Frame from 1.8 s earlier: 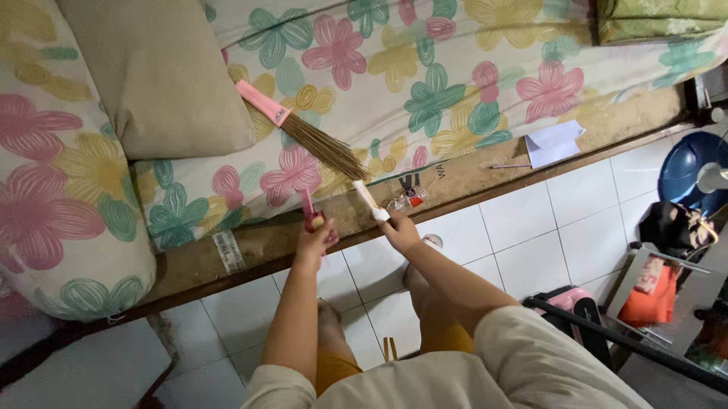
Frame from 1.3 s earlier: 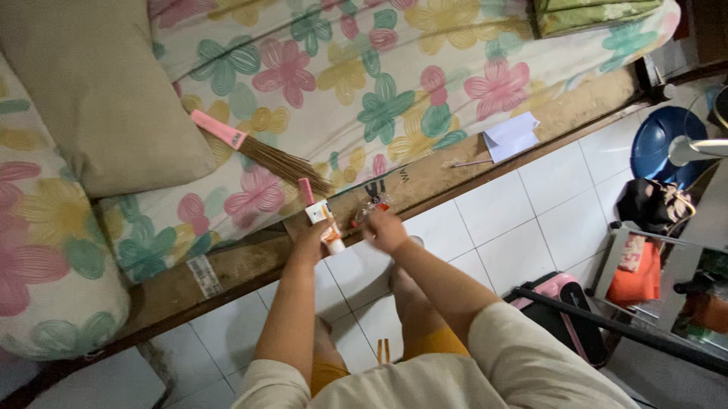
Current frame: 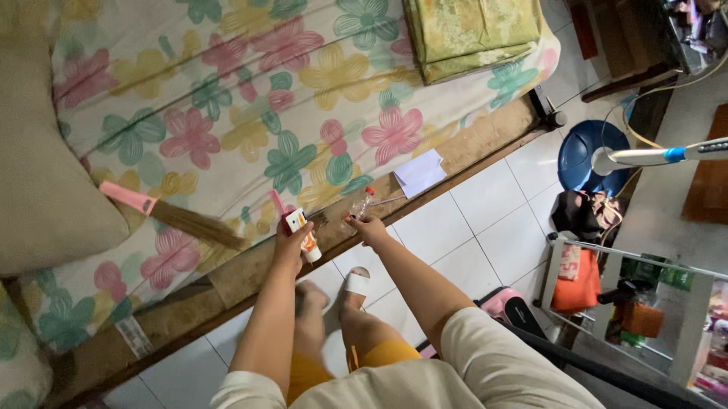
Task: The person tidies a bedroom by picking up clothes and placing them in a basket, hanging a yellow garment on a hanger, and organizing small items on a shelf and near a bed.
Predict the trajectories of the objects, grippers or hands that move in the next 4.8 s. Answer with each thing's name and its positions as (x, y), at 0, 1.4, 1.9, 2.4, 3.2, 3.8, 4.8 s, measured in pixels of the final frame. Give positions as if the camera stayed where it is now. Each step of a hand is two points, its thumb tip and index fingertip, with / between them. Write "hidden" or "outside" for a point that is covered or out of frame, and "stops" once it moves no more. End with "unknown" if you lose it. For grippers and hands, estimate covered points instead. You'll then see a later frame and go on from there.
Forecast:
white tube with orange label: (304, 235) (365, 203) (424, 216) (536, 266) (709, 243) outside outside
pink comb: (280, 207) (368, 165) (447, 179) (578, 231) outside outside outside
folded white paper: (420, 174) (435, 175) (555, 249) (645, 302) outside outside outside
left hand: (309, 225)/(297, 214) (373, 190)/(371, 185) (445, 203)/(442, 202) (560, 251)/(555, 255) outside/(724, 235) outside outside
right hand: (347, 221)/(354, 225) (473, 204)/(476, 197) (576, 265)/(586, 255) (619, 328)/(624, 318) (724, 295)/(709, 290) outside outside

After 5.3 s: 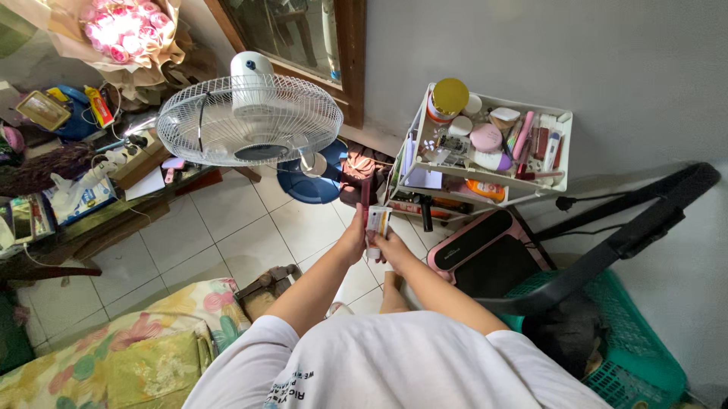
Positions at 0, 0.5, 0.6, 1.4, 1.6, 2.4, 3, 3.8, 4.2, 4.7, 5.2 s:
white tube with orange label: (377, 229) (397, 241) (403, 240) hidden hidden hidden hidden hidden hidden hidden hidden
pink comb: (365, 202) (388, 217) (405, 206) hidden hidden hidden hidden hidden hidden hidden hidden
black hair clip: hidden hidden hidden hidden hidden (429, 228) (511, 159) hidden hidden hidden hidden
left hand: (362, 207)/(376, 212) (383, 215)/(398, 216) (383, 218)/(392, 216) (328, 218)/(338, 217) (326, 209)/(338, 207) (326, 232)/(343, 227) (276, 260)/(294, 248) (160, 408)/(172, 379) outside outside outside
right hand: (370, 233)/(372, 228) (390, 239)/(389, 233) (401, 234)/(398, 231) (410, 150)/(412, 147) (417, 155)/(422, 153) (435, 222)/(432, 211) (480, 167)/(474, 162) (264, 285)/(255, 295) (250, 337)/(248, 348) outside outside

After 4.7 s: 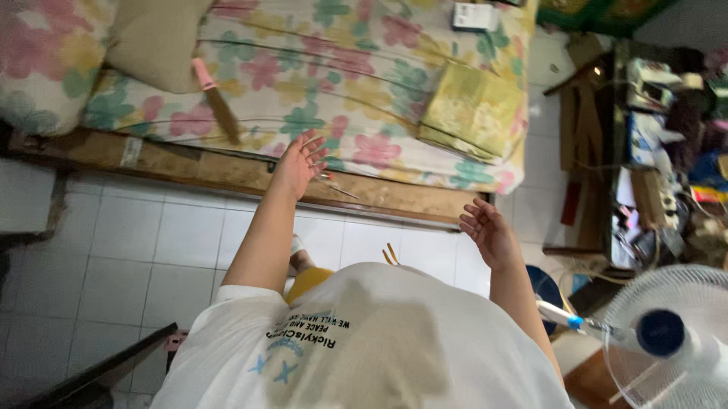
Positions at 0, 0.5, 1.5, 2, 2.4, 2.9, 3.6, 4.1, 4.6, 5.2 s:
small clear plastic bottle with red label: (323, 176) (323, 176) (300, 178) (263, 149) (206, 152) (193, 180) outside outside outside hidden
left hand: (300, 138)/(314, 133) (182, 141)/(199, 134) (175, 173)/(185, 168) (161, 174)/(172, 167) (175, 152)/(182, 149) (159, 194)/(170, 186) outside outside outside outside
right hand: (491, 208)/(475, 202) (344, 157)/(337, 159) (297, 180)/(294, 166) (255, 143)/(254, 140) (222, 150)/(203, 142) (216, 153)/(210, 149) (94, 367)/(87, 367) outside outside (8, 381)/(20, 385)

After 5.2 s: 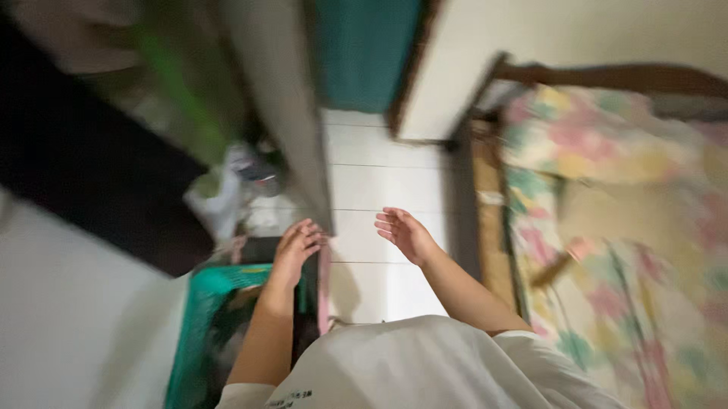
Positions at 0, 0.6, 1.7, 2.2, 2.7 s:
left hand: (305, 230)/(310, 224) (525, 333)/(525, 328) outside outside outside
right hand: (399, 213)/(386, 214) outside outside outside outside

